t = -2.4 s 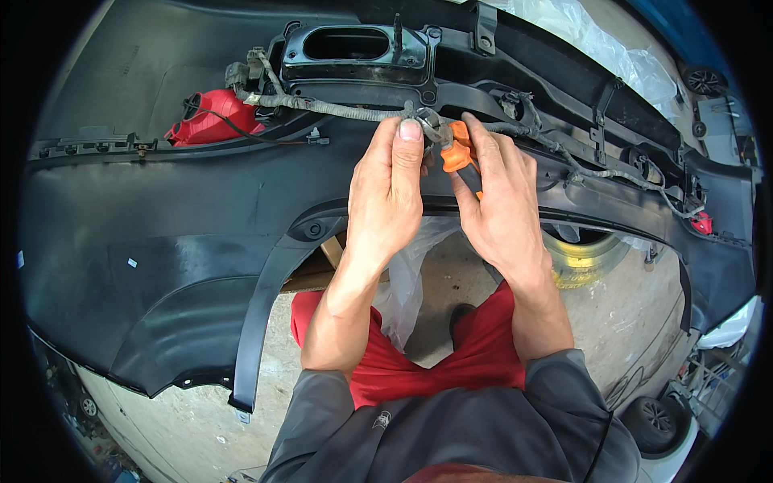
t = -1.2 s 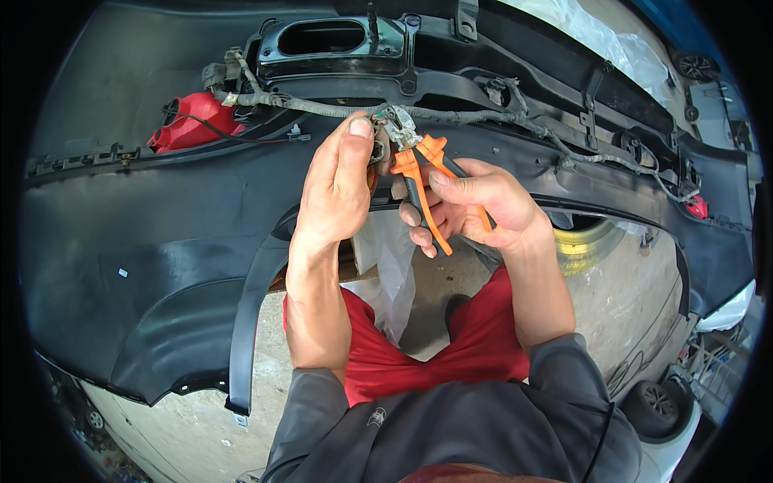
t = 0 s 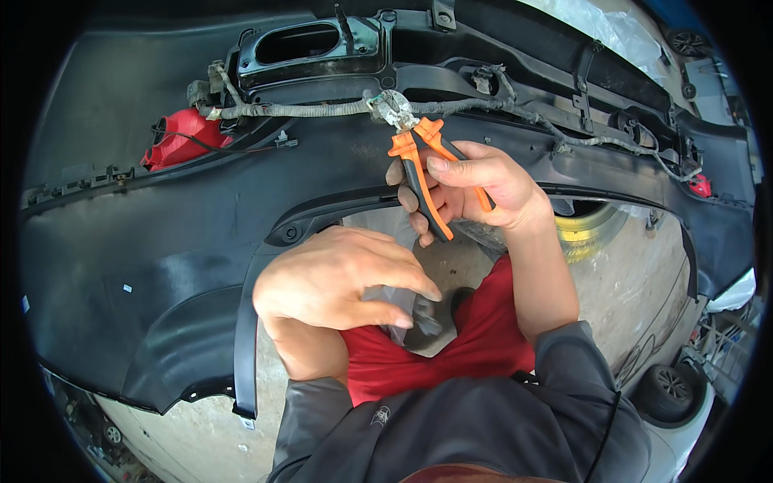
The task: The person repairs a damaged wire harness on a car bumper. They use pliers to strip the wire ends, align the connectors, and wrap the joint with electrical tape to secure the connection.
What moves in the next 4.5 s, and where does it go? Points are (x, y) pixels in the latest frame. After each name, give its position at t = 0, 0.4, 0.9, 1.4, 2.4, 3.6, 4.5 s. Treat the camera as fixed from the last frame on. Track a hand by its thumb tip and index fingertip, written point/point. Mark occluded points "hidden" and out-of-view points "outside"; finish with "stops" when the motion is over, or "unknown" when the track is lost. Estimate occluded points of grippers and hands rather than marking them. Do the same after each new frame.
orange-handled cutting pliers: (417, 145) (413, 154) (411, 159) (443, 278) (423, 259) stops
grey wire harness with plug: (372, 105) (370, 110) (369, 111) (369, 112) (337, 112) (341, 115) (363, 108)
left hand: (399, 326)/(428, 289) (369, 161)/(337, 122) (355, 136)/(345, 123) (367, 144)/(348, 134) (313, 119)/(313, 102) (320, 121)/(329, 110) (320, 115)/(338, 107)
right hand: (432, 159)/(393, 171) (419, 181)/(404, 188) (416, 198)/(409, 166) (469, 292)/(465, 272) (349, 119)/(347, 95) (358, 129)/(355, 107) (399, 186)/(376, 150)

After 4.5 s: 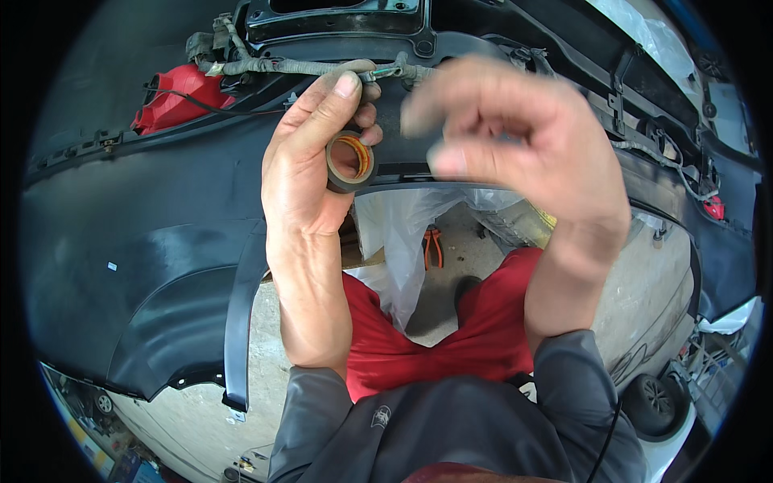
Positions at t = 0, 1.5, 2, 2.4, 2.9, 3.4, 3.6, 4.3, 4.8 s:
roll of black electrical tape: (350, 161) (340, 126) (337, 143) hidden hidden hidden (305, 170) (306, 162) (308, 156)
grey wire harness with plug: (393, 71) (393, 74) (405, 82) (410, 64) (367, 84) (363, 73) (357, 72) (342, 87) (364, 66)
black connector on thin black cable: hidden hidden hidden hidden (295, 108) (301, 80) (314, 82) (328, 94) (292, 97)
small white plastic clip: hidden hidden hidden hidden (287, 100) (297, 71) (312, 72) (325, 80) (298, 73)
left hand: (340, 74)/(361, 67) (400, 102)/(380, 70) (411, 98)/(391, 77) (323, 85)/(285, 58) (300, 139)/(271, 111) (307, 89)/(286, 79) (299, 84)/(298, 67) (302, 73)/(314, 61) (253, 72)/(295, 65)
right hand: (433, 167)/(408, 121) (408, 78)/(394, 68) (413, 79)/(394, 63) (411, 78)/(401, 49) (388, 97)/(379, 75) (382, 87)/(377, 67) (379, 83)/(376, 66) (351, 101)/(350, 84) (369, 85)/(370, 55)

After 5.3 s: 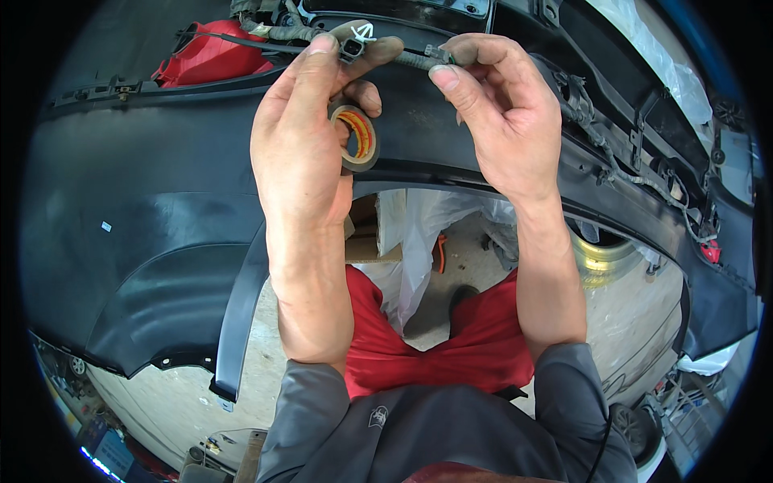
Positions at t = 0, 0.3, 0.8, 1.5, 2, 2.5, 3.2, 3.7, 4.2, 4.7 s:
roll of black electrical tape: (354, 136) (356, 138) (352, 140) hidden hidden (360, 151) (355, 146) (352, 145) (349, 144) (354, 139)
grey wire harness with plug: (435, 57) (433, 60) (429, 62) (461, 46) (441, 49) (425, 60) (421, 65) (427, 67) (433, 65) (414, 69)
black connector on thin black cable: (351, 48) (356, 50) (352, 52) (395, 44) (387, 47) (373, 50) (373, 46) (352, 47) (339, 52) (368, 62)
small white plastic clip: (362, 33) (366, 35) (361, 36) (390, 30) (386, 34) (374, 34) (379, 35) (374, 47) (361, 57) (363, 78)
left hand: (314, 41)/(357, 38) (320, 40)/(362, 39) (322, 40)/(361, 34) (398, 62)/(376, 31) (403, 62)/(378, 35) (387, 73)/(361, 28) (375, 58)/(362, 23) (311, 39)/(361, 19) (301, 38)/(356, 20) (342, 47)/(362, 44)
right hand: (433, 77)/(442, 49) (428, 82)/(443, 57) (426, 82)/(441, 53) (456, 62)/(469, 34) (437, 71)/(449, 42) (428, 80)/(434, 53) (428, 84)/(439, 68) (433, 86)/(444, 70) (444, 89)/(441, 56) (423, 86)/(426, 57)

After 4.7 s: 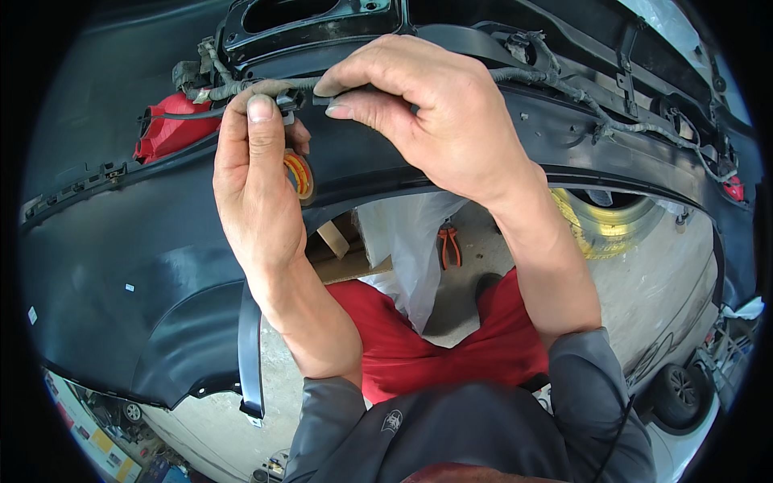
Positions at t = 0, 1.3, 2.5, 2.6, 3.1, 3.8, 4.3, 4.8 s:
roll of black electrical tape: (297, 176) (298, 175) hidden hidden hidden (260, 180) (290, 211) (421, 8)
grey wire harness with plug: (322, 97) (327, 103) (328, 95) (327, 89) (344, 81) (368, 73) stops
black connector on thin black cable: (287, 103) (306, 107) (312, 97) (310, 92) (293, 100) stops
left hand: (256, 100)/(281, 85) (273, 100)/(289, 85) (292, 92)/(293, 74) (289, 91)/(294, 70) (252, 104)/(259, 65) (177, 130)/(200, 112) (147, 201)/(218, 119) (280, 123)/(244, 88)
right hand: (342, 107)/(332, 79) (332, 112)/(339, 74) (346, 94)/(347, 78) (346, 93)/(346, 78) (373, 83)/(354, 53) (403, 32)/(428, 2) (344, 242)/(317, 204) (442, 35)/outside

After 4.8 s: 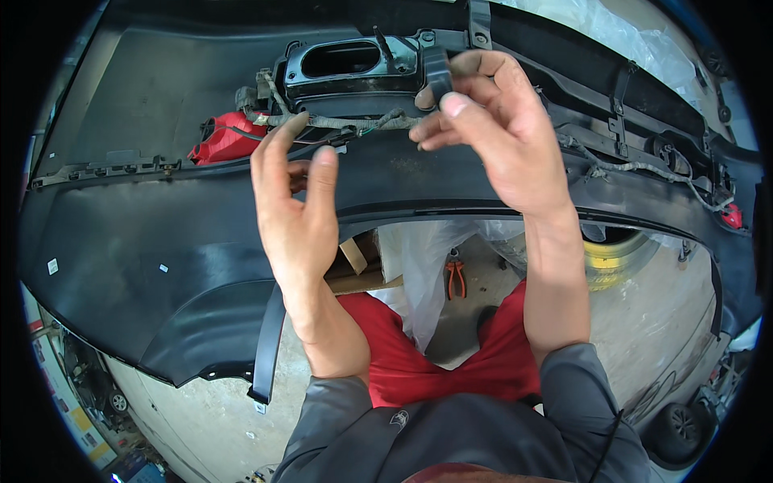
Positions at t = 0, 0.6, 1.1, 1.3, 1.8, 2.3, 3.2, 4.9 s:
roll of black electrical tape: (436, 77) (407, 91) (406, 89) (404, 92) (399, 96) (400, 96) (400, 94) (409, 89)
grey wire harness with plug: (395, 120) (368, 129) (368, 130) (367, 131) (364, 132) (364, 133) (364, 130) (372, 127)
small white plastic clip: (341, 149) hidden hidden hidden hidden hidden hidden (317, 148)
left hand: (328, 152)/(301, 120) (348, 150)/(334, 131) (346, 151)/(334, 128) (348, 151)/(336, 128) (351, 150)/(341, 123) (349, 151)/(342, 127) (351, 151)/(343, 126) (329, 149)/(313, 113)
right hand: (449, 99)/(445, 65) (385, 137)/(377, 120) (386, 136)/(378, 119) (384, 139)/(376, 123) (385, 143)/(374, 129) (384, 143)/(375, 126) (386, 138)/(372, 125) (391, 131)/(385, 116)

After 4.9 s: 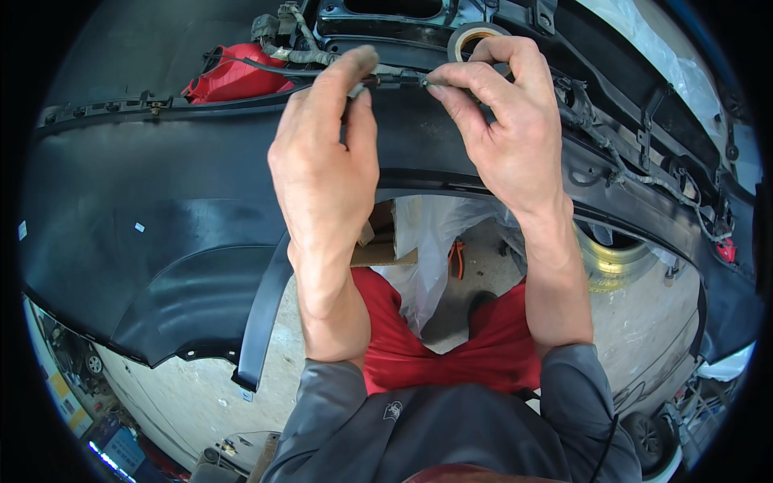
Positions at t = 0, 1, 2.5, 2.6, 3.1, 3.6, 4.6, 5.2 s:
grey wire harness with plug: (422, 81) (422, 78) (420, 85) (425, 80) (442, 79) (436, 80) (433, 83) (421, 83)
black connector on thin black cable: (389, 81) (392, 77) (394, 88) (371, 83) (381, 76) (358, 83) (395, 82) (398, 81)
small white plastic clip: (356, 91) (476, 149) (476, 149) (476, 149) (476, 149) (476, 149) (476, 149) hidden
left hand: (367, 96)/(358, 49) (390, 99)/(367, 53) (376, 98)/(370, 74) (352, 91)/(345, 69) (367, 87)/(367, 60) (323, 81)/(354, 65) (359, 71)/(382, 65) (364, 71)/(380, 68)

